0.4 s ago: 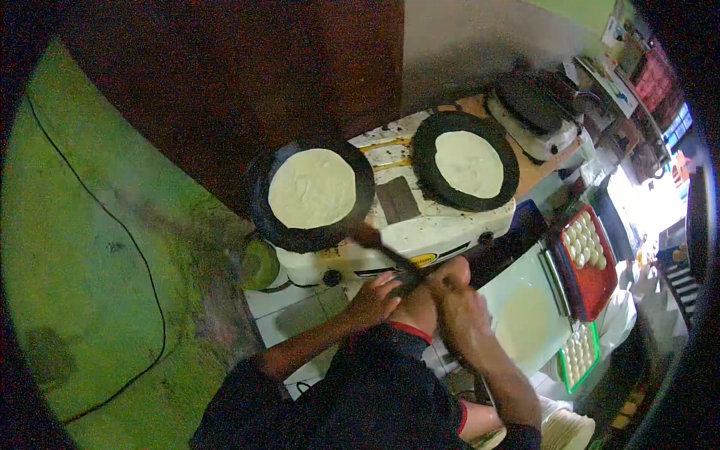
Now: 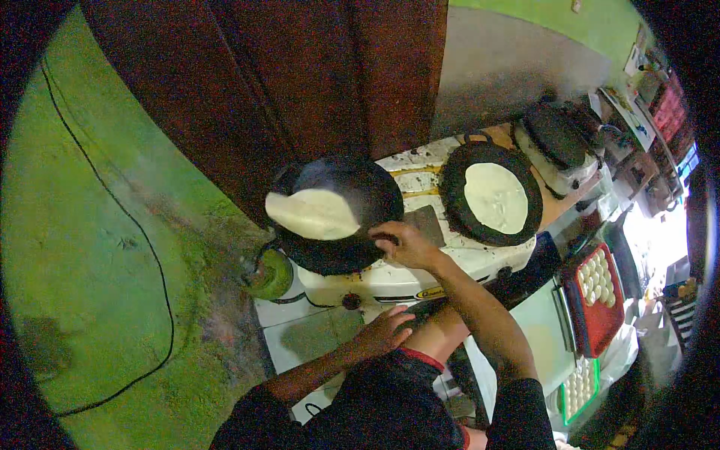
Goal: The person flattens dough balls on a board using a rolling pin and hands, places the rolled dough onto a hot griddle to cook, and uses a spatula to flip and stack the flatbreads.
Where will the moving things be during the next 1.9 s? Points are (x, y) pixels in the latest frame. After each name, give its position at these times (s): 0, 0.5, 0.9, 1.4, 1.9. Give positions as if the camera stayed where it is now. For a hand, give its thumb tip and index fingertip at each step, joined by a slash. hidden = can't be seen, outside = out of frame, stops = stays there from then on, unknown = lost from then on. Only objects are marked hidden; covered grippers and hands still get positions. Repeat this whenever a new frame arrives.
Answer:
wooden spatula: (364, 233) (398, 267) (468, 304) (492, 316) (441, 291)
round pale flatbread: (313, 214) (349, 218) (359, 243) (357, 232) (314, 222)
left hand: (407, 331)/(409, 316) (428, 347)/(439, 335) (358, 244)/(350, 216) (364, 225)/(358, 201) (308, 226)/(304, 204)
right hand: (380, 241)/(373, 231) (449, 306)/(441, 291) (461, 347)/(467, 333) (477, 358)/(485, 345) (447, 351)/(453, 337)

